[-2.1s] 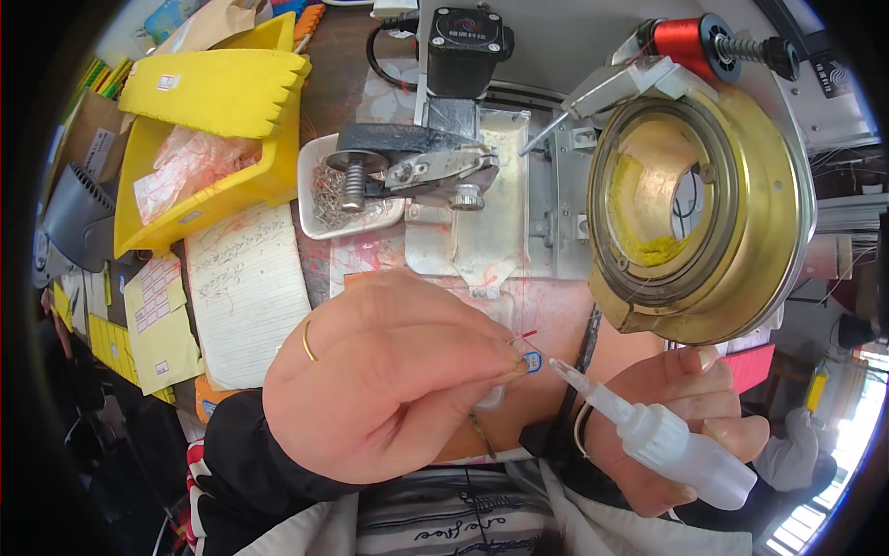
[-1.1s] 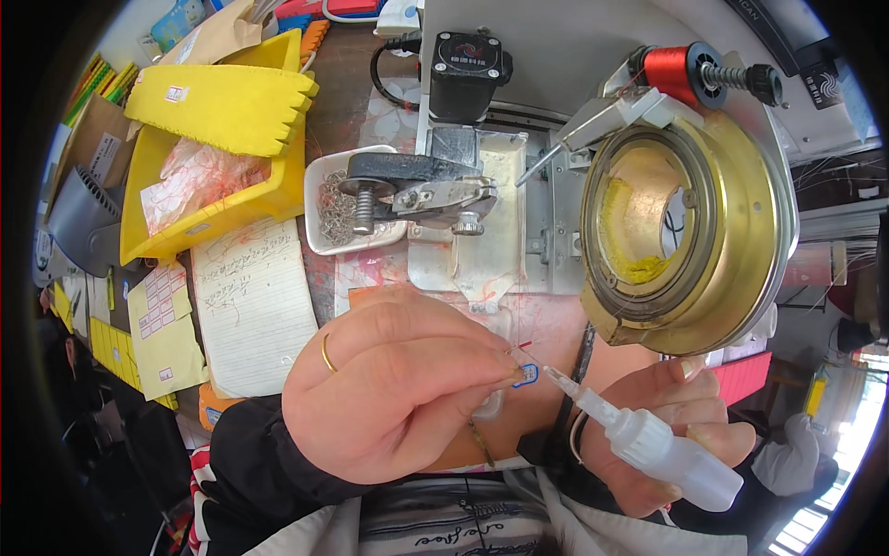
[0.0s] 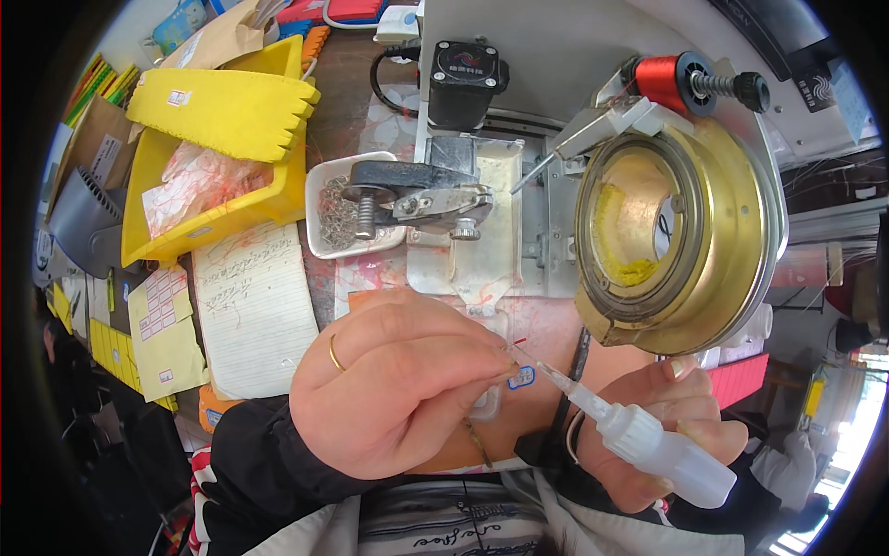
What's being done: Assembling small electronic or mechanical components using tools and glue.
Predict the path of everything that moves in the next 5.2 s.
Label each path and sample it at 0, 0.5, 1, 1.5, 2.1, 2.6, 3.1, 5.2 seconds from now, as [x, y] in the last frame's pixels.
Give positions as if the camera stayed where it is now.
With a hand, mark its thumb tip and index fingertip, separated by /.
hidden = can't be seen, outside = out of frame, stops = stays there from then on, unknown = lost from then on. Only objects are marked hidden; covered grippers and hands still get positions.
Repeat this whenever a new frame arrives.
translucent white glue bottle: [653, 448] [656, 446] [657, 445] [655, 442] [655, 440] [678, 453] [607, 443] [472, 408]
small hook wrapped in red thread: [518, 342] [521, 342] [520, 342] [523, 336] [522, 335] [526, 326] hidden [501, 285]
purple lighter: hidden hidden hidden hidden hidden hidden [708, 402] [546, 449]
left hand: [457, 358]/[494, 360] [459, 358]/[497, 360] [464, 357]/[498, 359] [469, 357]/[501, 357] [470, 358]/[502, 359] [472, 321]/[494, 328] [454, 287]/[456, 291] [480, 309]/[473, 284]
right hand: [643, 523]/[675, 443] [646, 525]/[674, 442] [638, 487]/[692, 432] [644, 510]/[682, 435] [641, 522]/[679, 440] [699, 494]/[687, 416] [561, 463]/[597, 443] [525, 472]/[517, 448]

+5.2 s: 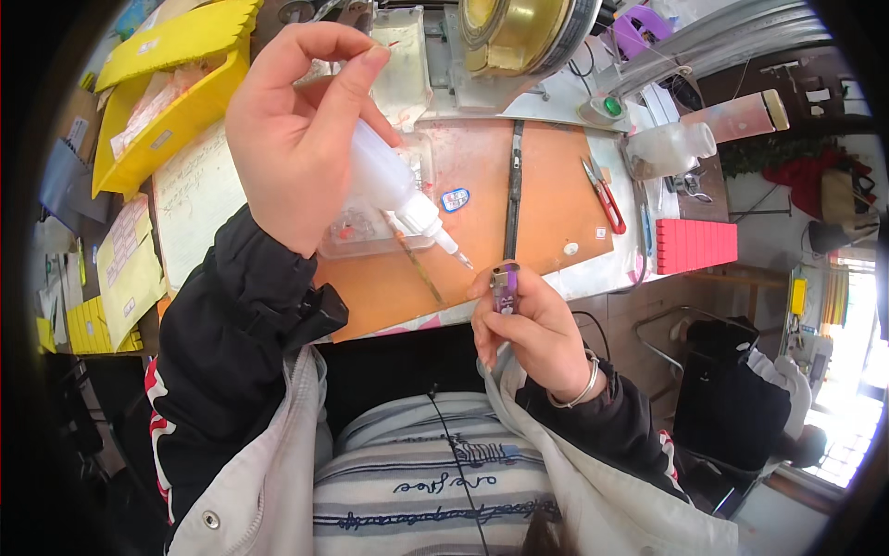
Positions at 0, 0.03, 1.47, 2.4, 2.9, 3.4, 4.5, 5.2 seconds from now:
small hook wrapped in red thread: [392, 44] [392, 44] [407, 44] [403, 45] [403, 47] [402, 46] [415, 43] [410, 49]
purple lighter: [506, 289] [503, 289] [492, 301] hidden hidden [488, 297] [606, 161] [606, 161]
left hand: [377, 62]/[372, 53] [377, 62]/[372, 52] [382, 64]/[375, 50] [383, 63]/[376, 51] [387, 62]/[380, 49] [385, 62]/[379, 48] [398, 60]/[392, 49] [394, 65]/[391, 58]
right hand: [490, 322]/[474, 295] [488, 318]/[472, 296] [504, 264]/[491, 324] unknown

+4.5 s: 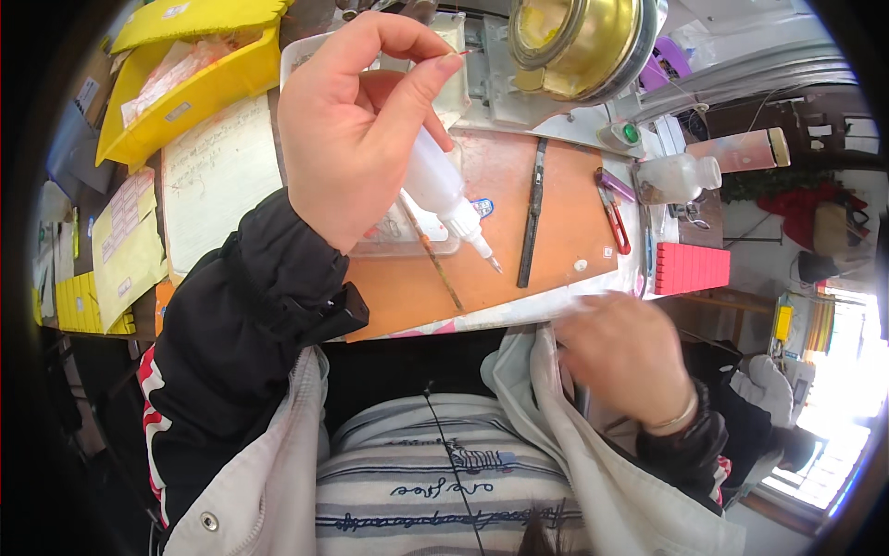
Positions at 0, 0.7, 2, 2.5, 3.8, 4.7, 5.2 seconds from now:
translucent white glue bottle: [440, 192] [432, 193] [720, 215] [664, 149] [600, 100] [763, 191] [721, 163]
small hook wrapped in red thread: [463, 54] [456, 59] [438, 76] [451, 79] [457, 95] [400, 79] [424, 66]
left hand: [444, 68]/[438, 56] [439, 73]/[435, 65] [408, 94]/[411, 77] [414, 107]/[419, 83] [415, 131]/[433, 92] [371, 89]/[378, 77] [392, 88]/[398, 68]
right hand: [572, 353]/[568, 325] [590, 288]/[598, 257] [736, 243]/[703, 216] [702, 225]/[683, 176] [655, 189]/[643, 179] [761, 188]/[758, 181] [638, 216]/[634, 200]

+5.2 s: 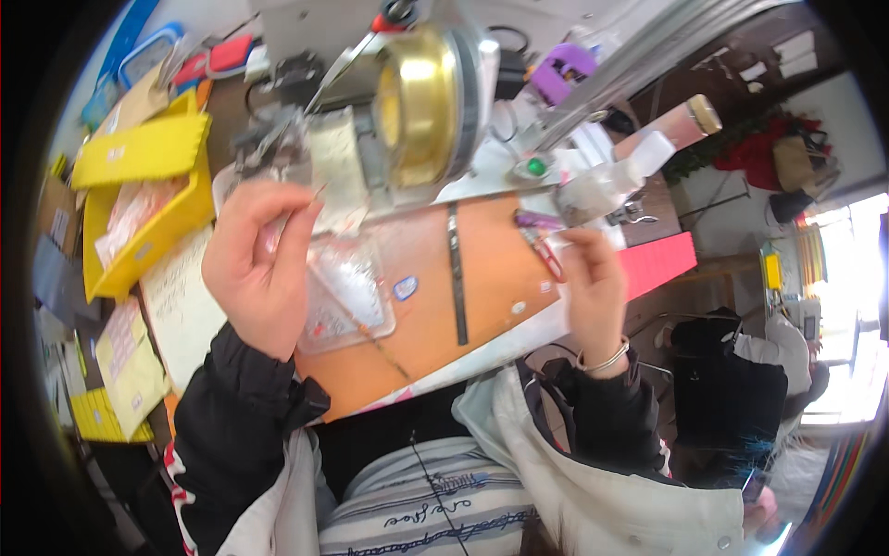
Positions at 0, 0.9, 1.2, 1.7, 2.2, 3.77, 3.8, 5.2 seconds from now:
small hook wrapped in red thread: [321, 190] [339, 202] [347, 200] [345, 206] [345, 204] hidden hidden hidden
black utility knife: [456, 274] [573, 295] [470, 261] [403, 238] [410, 253] [528, 304] [520, 298] [513, 278]
left hand: [303, 214]/[299, 202] [310, 226]/[310, 216] [320, 227]/[323, 217] [334, 235]/[322, 220] [336, 235]/[325, 221] [348, 239]/[355, 222] [346, 238]/[353, 222] [259, 119]/[260, 102]
right hand: [564, 248]/[559, 233] [572, 295]/[560, 284] [541, 311]/[509, 283] [427, 275]/[409, 275] [415, 293]/[405, 275] [523, 300]/[514, 264] [520, 302]/[508, 263] [486, 127]/[482, 125]

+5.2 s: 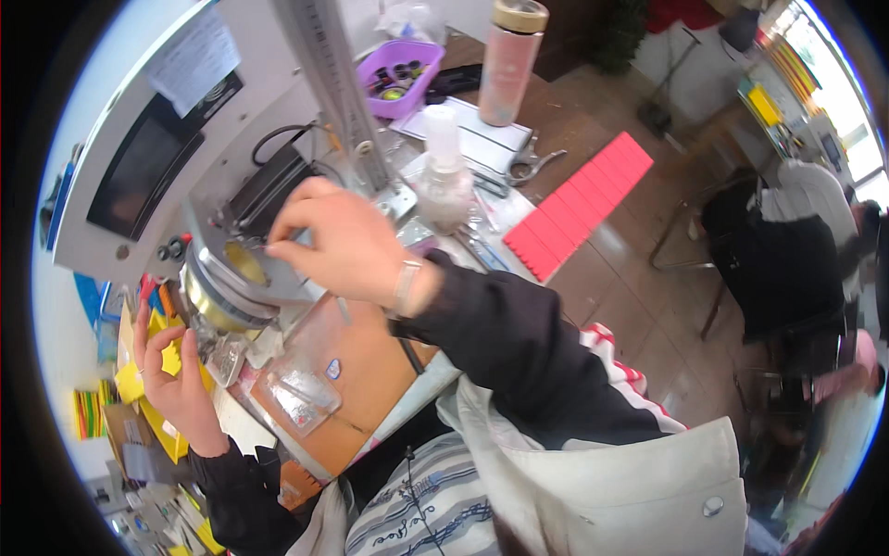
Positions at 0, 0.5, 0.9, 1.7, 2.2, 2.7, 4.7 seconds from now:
small hook wrapped in red thread: hidden [351, 349] [361, 367] [459, 484] [515, 481] [542, 432] hidden
left hand: [188, 331]/[181, 325] [310, 367]/[300, 357] [325, 378]/[318, 377] [425, 491]/[414, 493] [477, 488]/[470, 490] [510, 440]/[516, 442] [544, 296]/[555, 252]
right hand: [283, 253]/[286, 248] [374, 352]/[371, 353] [412, 289]/[399, 281] [651, 234]/[641, 226] [744, 322]/[767, 291] [554, 424]/[559, 422] [685, 302]/[682, 300]

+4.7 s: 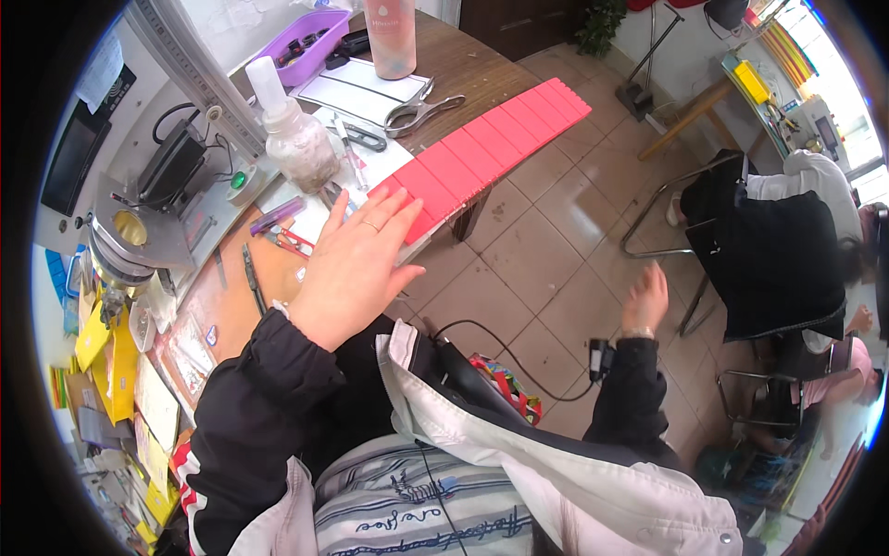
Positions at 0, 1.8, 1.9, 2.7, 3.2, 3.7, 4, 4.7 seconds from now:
small metal hook: hidden hidden hidden hidden [171, 370] [166, 366] [181, 362] [179, 344]
left hand: [413, 263]/[419, 206] [185, 377]/[181, 371] [183, 380]/[178, 374] [196, 371]/[191, 370] [172, 376]/[164, 375] [163, 375]/[154, 374] [161, 375]/[142, 361] [178, 381]/[171, 373]
right hand: [647, 279]/[643, 277] [317, 295]/[310, 261] [308, 298]/[301, 265] [220, 353]/[210, 335] [182, 365]/[180, 354] [172, 363]/[174, 354] [181, 362]/[181, 355] [184, 349]/[174, 334]

